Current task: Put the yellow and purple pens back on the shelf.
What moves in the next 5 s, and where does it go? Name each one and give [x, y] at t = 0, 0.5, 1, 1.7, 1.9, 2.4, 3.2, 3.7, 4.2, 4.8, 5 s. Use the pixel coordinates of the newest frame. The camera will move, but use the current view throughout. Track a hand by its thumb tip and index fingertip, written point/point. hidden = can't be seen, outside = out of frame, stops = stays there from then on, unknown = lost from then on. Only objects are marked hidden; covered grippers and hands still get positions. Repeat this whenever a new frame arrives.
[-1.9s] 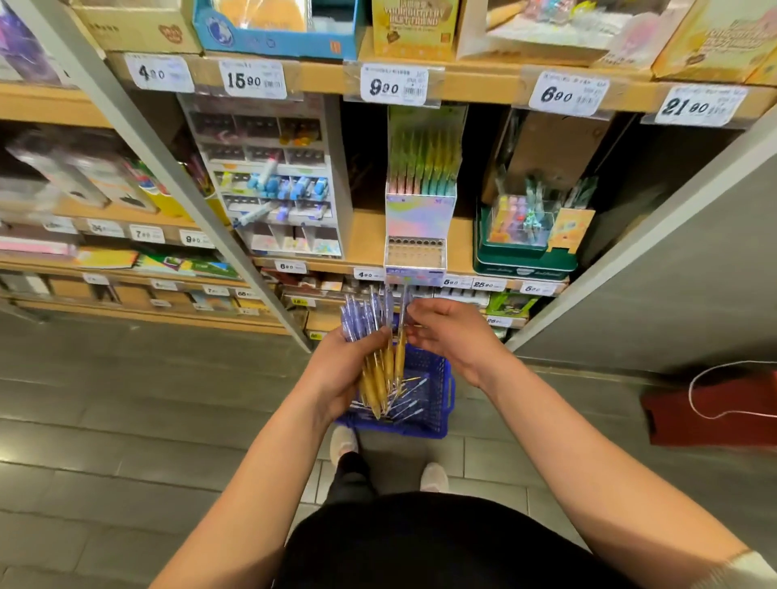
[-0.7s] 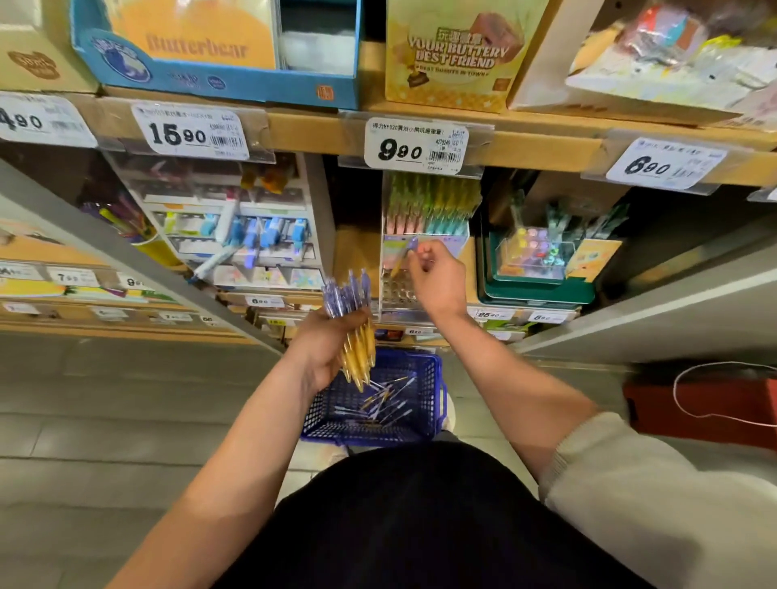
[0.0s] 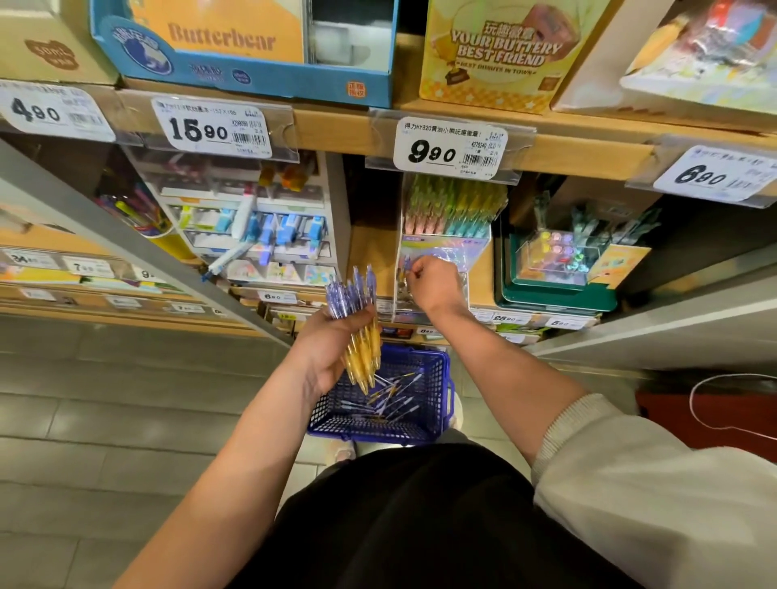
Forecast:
bunch of yellow and purple pens: [357, 329] [379, 340] [379, 340] [371, 350] [373, 351] [380, 350] [370, 353] [366, 351] [376, 348] [373, 343] [370, 344]
yellow and purple pen: hidden [401, 320] [442, 263] [416, 272] [415, 271] [416, 269] hidden hidden hidden hidden hidden
yellow and purple pen: hidden hidden hidden [380, 319] [386, 321] [397, 324] [415, 267] [407, 281] hidden hidden hidden
yellow and purple pen: hidden hidden hidden hidden hidden hidden hidden hidden [394, 342] [433, 261] [420, 267]
left hand: [378, 312]/[369, 304] [403, 318]/[397, 307] [398, 323]/[394, 316] [385, 333]/[383, 328] [390, 332]/[387, 326] [401, 333]/[399, 326] [385, 332]/[380, 328] [382, 335]/[377, 326] [400, 330]/[399, 323] [389, 322]/[387, 319] [383, 323]/[384, 320]
right hand: [413, 275]/[409, 281] [402, 306]/[399, 298] [451, 257]/[452, 256] [420, 271]/[417, 274] [420, 271]/[418, 282] [395, 314]/[397, 305] [423, 268]/[425, 263] [411, 283]/[408, 287] [388, 312]/[389, 314] [446, 256]/[447, 250] [430, 261]/[433, 253]

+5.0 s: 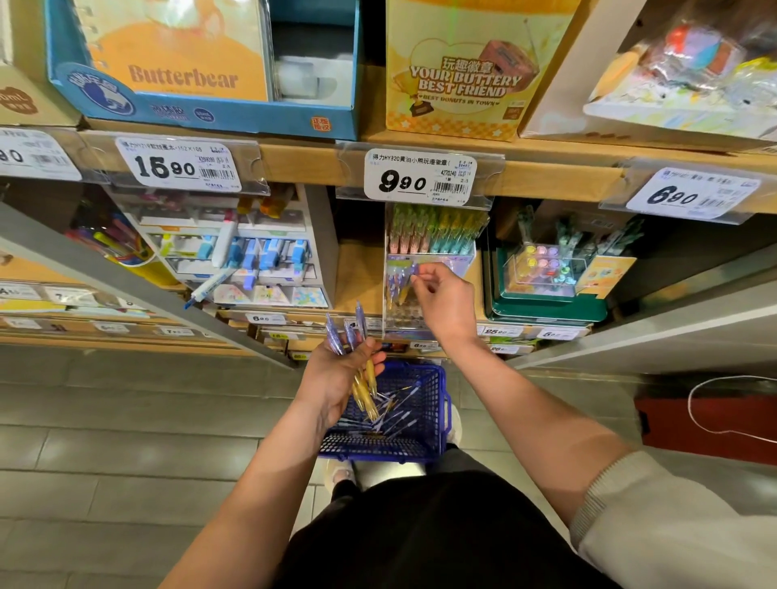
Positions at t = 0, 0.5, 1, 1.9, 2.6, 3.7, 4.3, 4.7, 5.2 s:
bunch of yellow and purple pens: [358, 367] [358, 367] [359, 372] [358, 375] [369, 367] [352, 375] [349, 378] stops
yellow and purple pen: hidden hidden hidden hidden [388, 342] [395, 304] [390, 299] [390, 300] [396, 304]
left hand: [370, 344]/[372, 341] [370, 342]/[373, 341] [369, 347]/[373, 345] [368, 349]/[372, 348] [387, 343]/[390, 339] [365, 347]/[363, 346] [360, 351]/[361, 350] stops
right hand: [417, 279]/[420, 270] [402, 288]/[403, 291] [408, 290]/[409, 296] [411, 298]/[408, 306] [388, 323]/[390, 313] [399, 307]/[396, 295] [383, 291]/[396, 315] [389, 302]/[396, 310] [400, 311]/[397, 317]

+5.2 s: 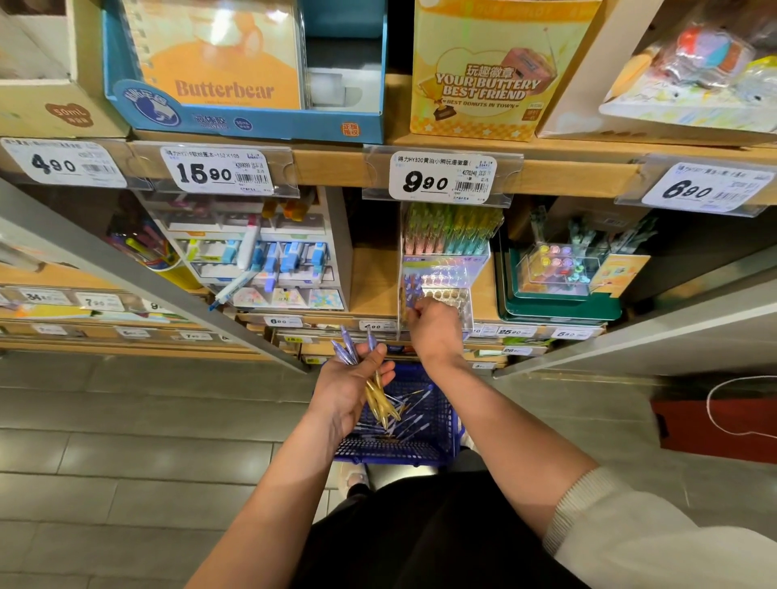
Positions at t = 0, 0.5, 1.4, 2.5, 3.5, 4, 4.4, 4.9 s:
bunch of yellow and purple pens: [370, 380] [389, 383] [381, 377] [373, 387] hidden hidden hidden hidden
yellow and purple pen: hidden [398, 365] [417, 301] hidden hidden hidden hidden hidden
yellow and purple pen: hidden hidden hidden hidden [377, 383] [386, 375] [403, 369] [436, 300]
left hand: [383, 353]/[379, 350] [411, 361]/[412, 352] [385, 348]/[382, 347] [381, 340]/[392, 351] [375, 359]/[383, 353] [388, 352]/[393, 349] [409, 348]/[413, 346] [408, 351]/[407, 348]
right hand: [415, 311]/[413, 318] [396, 342]/[399, 334] [425, 299]/[424, 292] [440, 291]/[442, 284] [419, 310]/[419, 300] [419, 324]/[420, 325] [412, 339]/[413, 330] [452, 296]/[453, 285]

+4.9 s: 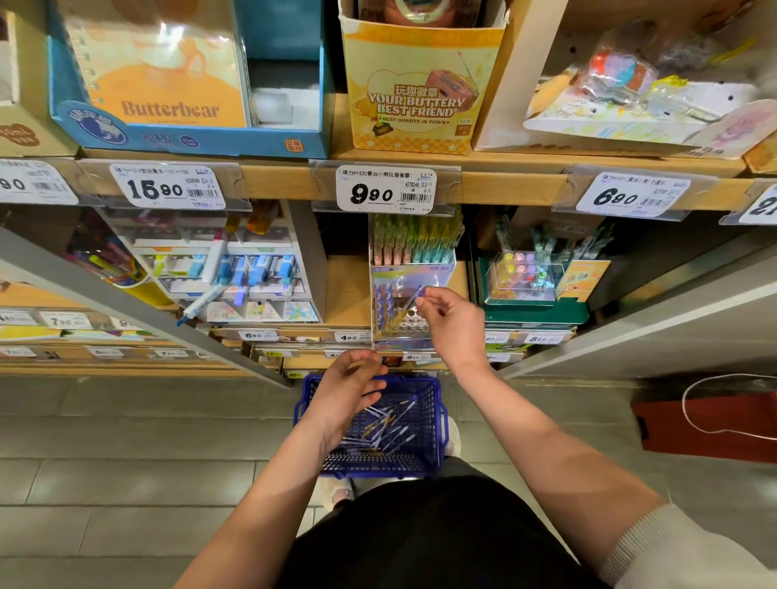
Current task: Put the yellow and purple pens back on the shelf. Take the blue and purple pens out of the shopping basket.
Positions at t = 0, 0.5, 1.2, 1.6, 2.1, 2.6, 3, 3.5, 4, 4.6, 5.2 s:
yellow and purple pen: [406, 308] [395, 318] [392, 326] [395, 327] hidden hidden hidden hidden hidden hidden hidden
blue and purple pen: hidden hidden hidden hidden hidden hidden hidden [350, 441] [347, 438] [353, 445] [335, 420]
left hand: [377, 359]/[378, 357] [364, 356]/[360, 351] [360, 353]/[360, 348] [347, 358]/[351, 356] [326, 366]/[346, 380] [349, 424]/[352, 425] [344, 442]/[349, 441] [321, 440]/[326, 436] [320, 427]/[324, 420] [328, 421]/[333, 421] [340, 421]/[341, 424]
right hand: [420, 304]/[422, 293] [404, 314]/[406, 302] [397, 324]/[393, 327] [403, 329]/[403, 325] [397, 374]/[394, 367] [419, 440]/[416, 433] [404, 460]/[403, 453] [368, 447]/[366, 445] [354, 438]/[350, 430] [360, 445]/[359, 439] [352, 433]/[350, 428]

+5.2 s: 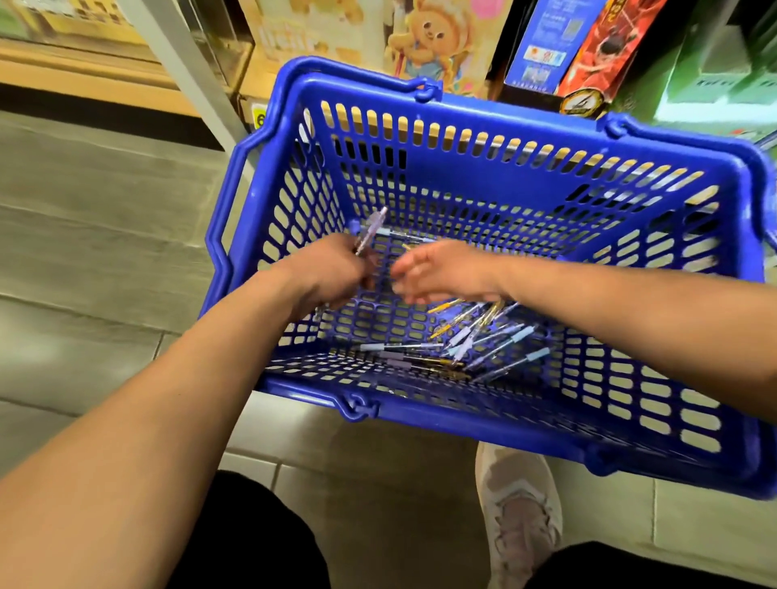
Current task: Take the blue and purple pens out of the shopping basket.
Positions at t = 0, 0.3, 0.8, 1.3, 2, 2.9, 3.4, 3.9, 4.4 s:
bunch of blue and purple pens: hidden hidden [361, 271] [356, 261] [374, 261] [350, 245] [380, 258] [398, 262] [381, 265]
blue and purple pen: [364, 245] [352, 262] hidden hidden hidden hidden hidden hidden hidden
blue and purple pen: [399, 346] [399, 346] [376, 250] hidden hidden hidden hidden hidden hidden
blue and purple pen: [453, 268] [453, 268] [453, 268] [447, 266] [385, 244] hidden hidden hidden hidden
blue and purple pen: [410, 236] [410, 236] [410, 236] [410, 236] hidden [393, 246] [415, 244] hidden hidden
left hand: [381, 255]/[381, 267] [369, 238]/[377, 242] [378, 250]/[390, 261] [368, 239]/[379, 242] [387, 241]/[393, 240] [367, 222]/[378, 226] [399, 241]/[407, 246] [422, 256]/[425, 255] [401, 249]/[408, 254]
right hand: [403, 305]/[398, 294] [423, 343]/[428, 336] [392, 225]/[390, 222] [465, 279]/[475, 281] [388, 215]/[382, 225] [425, 237]/[420, 235] [421, 197]/[414, 205] [435, 245]/[431, 241] [505, 335]/[499, 326]

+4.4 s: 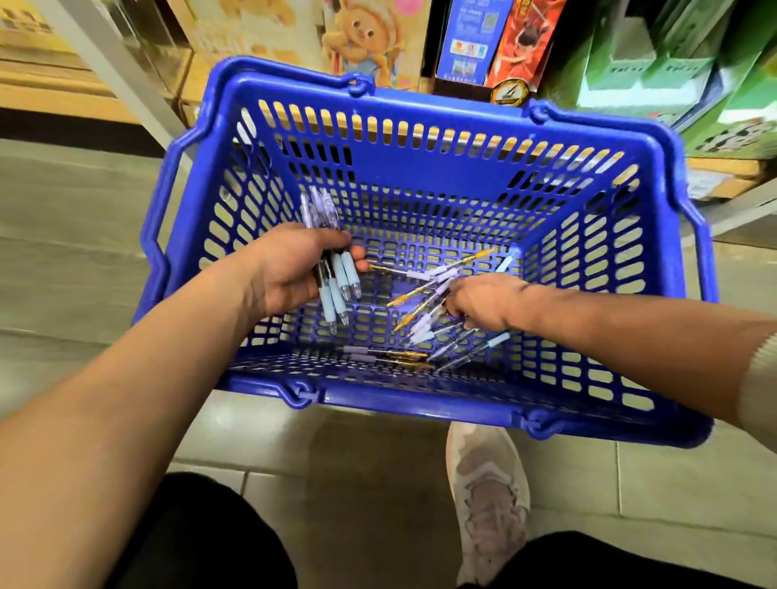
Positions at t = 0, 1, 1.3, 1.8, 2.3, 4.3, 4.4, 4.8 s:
bunch of blue and purple pens: [330, 257] [345, 256] [342, 273] [344, 258] [332, 250] [322, 245] stops
blue and purple pen: [442, 330] [378, 272] [367, 268] hidden hidden hidden hidden hidden
blue and purple pen: [474, 352] [474, 352] [474, 352] [474, 352] [474, 352] hidden [437, 329] [357, 254]
left hand: [349, 241]/[355, 245] [370, 261]/[381, 246] [369, 274]/[377, 256] [369, 248]/[374, 248] [357, 239]/[363, 238] [348, 230]/[355, 233] [347, 231]/[354, 233] [353, 235]/[362, 242]
right hand: [466, 323]/[460, 315] [368, 219]/[367, 231] [363, 217]/[359, 225] [446, 291]/[443, 290] [481, 325]/[474, 318] unknown

